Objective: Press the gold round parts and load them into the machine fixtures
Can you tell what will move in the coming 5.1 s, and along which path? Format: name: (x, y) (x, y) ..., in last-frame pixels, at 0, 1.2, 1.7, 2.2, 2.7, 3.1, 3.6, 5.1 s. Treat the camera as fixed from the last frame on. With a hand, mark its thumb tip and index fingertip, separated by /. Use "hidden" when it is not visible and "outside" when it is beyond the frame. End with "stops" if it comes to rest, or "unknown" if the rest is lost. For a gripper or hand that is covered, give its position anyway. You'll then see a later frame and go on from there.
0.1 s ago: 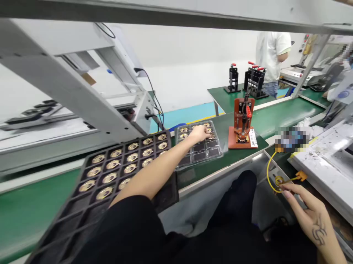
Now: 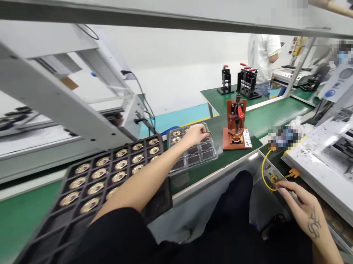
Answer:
gold round part: (208, 135) outside outside outside outside outside stops
gold round part: hidden outside outside outside outside (336, 171) (297, 200) (311, 211)
left hand: (210, 136)/(207, 135) outside outside outside outside (338, 180)/(342, 170) (294, 207)/(302, 203) (317, 216)/(313, 208)
right hand: (281, 190)/(277, 185) outside outside outside outside outside (331, 219)/(326, 213) (335, 228)/(333, 233)

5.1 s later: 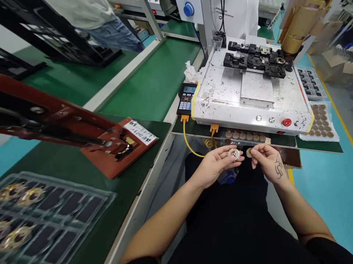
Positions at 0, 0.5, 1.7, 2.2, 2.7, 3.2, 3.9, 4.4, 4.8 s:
gold round part: (235, 154) (235, 157) (237, 161) (237, 161) (238, 161) (237, 160) (234, 155) (234, 158) (234, 159)
small bronze disc: (249, 153) (251, 159) (238, 162) (237, 163) (238, 163) (237, 160) (234, 156) (234, 158) (234, 159)
left hand: (237, 157)/(237, 148) (233, 157)/(238, 148) (238, 165)/(241, 150) (236, 166)/(240, 152) (237, 166)/(240, 151) (236, 166)/(240, 151) (236, 162)/(235, 157) (235, 160)/(233, 160) (239, 165)/(234, 160)
right hand: (251, 150)/(253, 152) (253, 154)/(255, 161) (240, 158)/(244, 163) (240, 160)/(243, 164) (240, 160)/(244, 165) (239, 161)/(243, 160) (237, 157)/(236, 155) (235, 158)/(236, 157) (235, 159)/(235, 158)

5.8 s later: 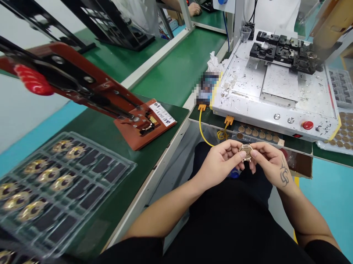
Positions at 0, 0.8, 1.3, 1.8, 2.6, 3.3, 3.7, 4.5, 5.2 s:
gold round part: (246, 152) (227, 146) (210, 128) (164, 114) (148, 122) (138, 127) stops
gold round part: (147, 128) (147, 128) (147, 128) (147, 128) (55, 148) outside outside (79, 177) (4, 220)
small bronze disc: (246, 152) (228, 137) (215, 126) (170, 113) hidden hidden hidden hidden hidden
red-handled toggle press lever: (34, 81) (34, 81) (75, 80) (11, 28) outside hidden outside (28, 72) (28, 72)
left hand: (250, 153)/(245, 151) (238, 153)/(234, 148) (33, 45)/(33, 93) (25, 83)/(42, 90) (68, 154)/(66, 144) outside outside/(8, 174) (63, 194)/(78, 160) outside/(12, 214)
right hand: (250, 150)/(246, 150) (235, 156)/(227, 142) (213, 135)/(211, 119) (167, 120)/(167, 110) unknown

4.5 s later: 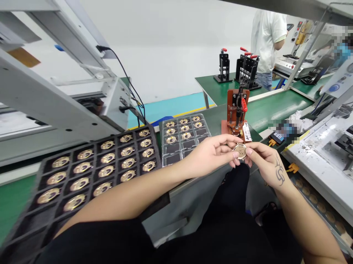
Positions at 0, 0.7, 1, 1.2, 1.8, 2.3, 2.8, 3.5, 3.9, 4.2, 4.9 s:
gold round part: (239, 151) (219, 151) (108, 149) (33, 204) (32, 215) (30, 224) hidden hidden hidden hidden hidden
gold round part: (186, 136) (186, 136) (186, 136) (186, 136) (186, 136) (186, 134) (292, 162) outside outside outside outside
left hand: (243, 156)/(242, 144) (218, 152)/(212, 149) (108, 151)/(107, 149) (34, 204)/(35, 204) (133, 157)/(135, 156) (190, 136)/(185, 136) (286, 163)/(283, 167) outside outside outside outside
right hand: (246, 149)/(240, 151) (243, 163)/(240, 158) (249, 168)/(247, 164) (248, 170)/(246, 167) (251, 173)/(249, 170) (269, 180)/(266, 176) (288, 173)/(289, 156) outside outside outside outside

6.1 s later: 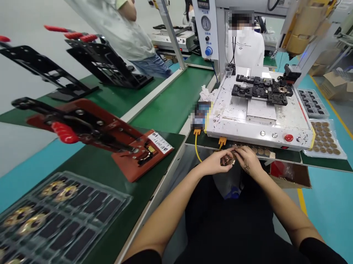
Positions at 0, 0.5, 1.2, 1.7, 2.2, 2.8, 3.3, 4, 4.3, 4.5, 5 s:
gold round part: (229, 160) (228, 159) (238, 164) (239, 166) (240, 167) (240, 168) (241, 170) (241, 170) (240, 168) (239, 165) (236, 165)
small bronze disc: hidden hidden (256, 162) (253, 165) (255, 168) (253, 169) (241, 170) (242, 171) (240, 169) (239, 168) (236, 166)
left hand: (231, 168)/(233, 160) (230, 169)/(231, 162) (243, 172)/(239, 160) (237, 164)/(241, 159) (238, 165)/(242, 160) (237, 167)/(241, 160) (238, 169)/(243, 160) (241, 173)/(244, 162) (240, 174)/(242, 162) (239, 171)/(236, 157) (237, 171)/(237, 166)
right hand: (236, 155)/(232, 154) (235, 161)/(231, 162) (255, 160)/(255, 159) (255, 163)/(256, 166) (256, 164)/(258, 168) (255, 166)/(257, 172) (244, 168)/(249, 173) (244, 168)/(248, 174) (242, 170)/(241, 166) (241, 167)/(242, 168) (238, 166)/(239, 164)

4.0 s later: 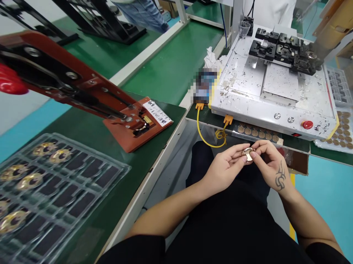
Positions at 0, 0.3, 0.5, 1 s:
gold round part: (248, 154) (247, 152) (247, 149) (244, 148)
small bronze disc: (249, 155) (247, 153) (246, 152) (244, 149)
left hand: (250, 158)/(251, 146) (248, 158)/(249, 145) (247, 155)/(243, 139) (246, 155)/(244, 149)
right hand: (252, 153)/(255, 159) (249, 154)/(248, 150) (249, 151)/(250, 152) (246, 149)/(246, 147)

